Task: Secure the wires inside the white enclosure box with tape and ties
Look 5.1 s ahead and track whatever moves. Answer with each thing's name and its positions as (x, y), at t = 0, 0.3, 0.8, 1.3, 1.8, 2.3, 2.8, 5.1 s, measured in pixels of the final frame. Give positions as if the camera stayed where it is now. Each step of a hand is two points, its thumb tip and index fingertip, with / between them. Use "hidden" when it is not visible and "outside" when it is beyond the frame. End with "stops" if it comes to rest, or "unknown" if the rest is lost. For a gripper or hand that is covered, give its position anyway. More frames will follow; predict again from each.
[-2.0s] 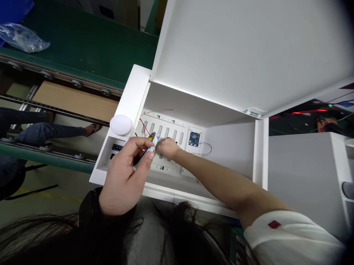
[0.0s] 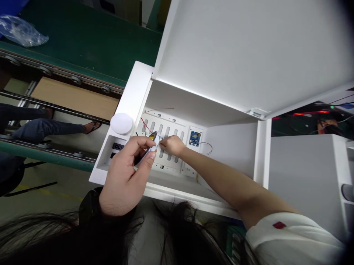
tape roll with yellow core: (148, 144) (149, 145) (148, 144) (148, 145) (148, 145) (148, 145) (148, 145) (148, 156)
left hand: (154, 151)/(154, 145) (154, 151)/(154, 145) (154, 151)/(154, 145) (154, 151)/(154, 146) (154, 152)/(154, 146) (154, 151)/(154, 146) (154, 152)/(154, 146) (154, 165)/(138, 141)
right hand: (162, 144)/(163, 146) (162, 144)/(164, 146) (161, 142)/(163, 145) (161, 142)/(163, 145) (161, 143)/(162, 144) (160, 142)/(161, 143) (162, 144)/(162, 146) (139, 176)/(151, 169)

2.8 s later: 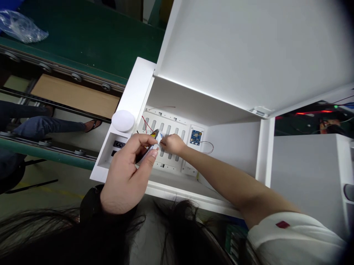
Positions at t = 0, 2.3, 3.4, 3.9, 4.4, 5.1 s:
tape roll with yellow core: (150, 143) (150, 154) (118, 137) (117, 143) stops
left hand: (156, 150)/(156, 144) (157, 163)/(139, 139) (104, 132)/(102, 130) (96, 141)/(93, 136) (98, 141)/(93, 136) (103, 144)/(96, 137)
right hand: (163, 143)/(163, 145) (141, 174)/(153, 167) (169, 114)/(168, 120) (151, 134)/(150, 134) (151, 132)/(149, 131) (152, 133)/(150, 134)

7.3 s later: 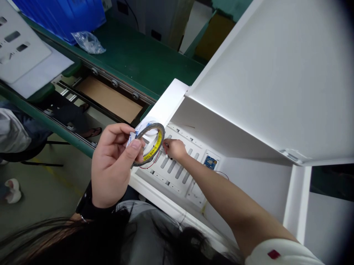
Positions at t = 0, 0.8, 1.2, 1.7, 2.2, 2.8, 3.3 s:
right hand: (167, 146)/(163, 146) (169, 154)/(165, 154) (173, 144)/(170, 144) (161, 146)/(164, 142) (163, 143)/(165, 143) (160, 141)/(167, 143) (160, 147)/(166, 146)

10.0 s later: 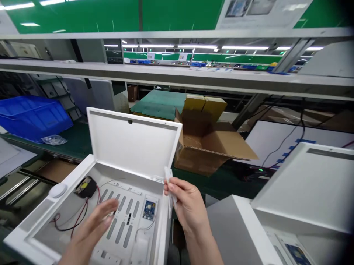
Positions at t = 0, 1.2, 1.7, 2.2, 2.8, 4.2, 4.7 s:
bunch of white plastic ties: (170, 186) (79, 230) (73, 212) (46, 219) (42, 218) (43, 216) (44, 216)
left hand: (110, 213)/(113, 202) (89, 222)/(93, 230) (78, 208)/(85, 208) (52, 215)/(57, 210) (46, 213)/(50, 210) stops
right hand: (168, 184)/(168, 180) (92, 229)/(101, 229) (125, 204)/(121, 205) (122, 211)/(121, 214) (117, 211)/(116, 216) unknown

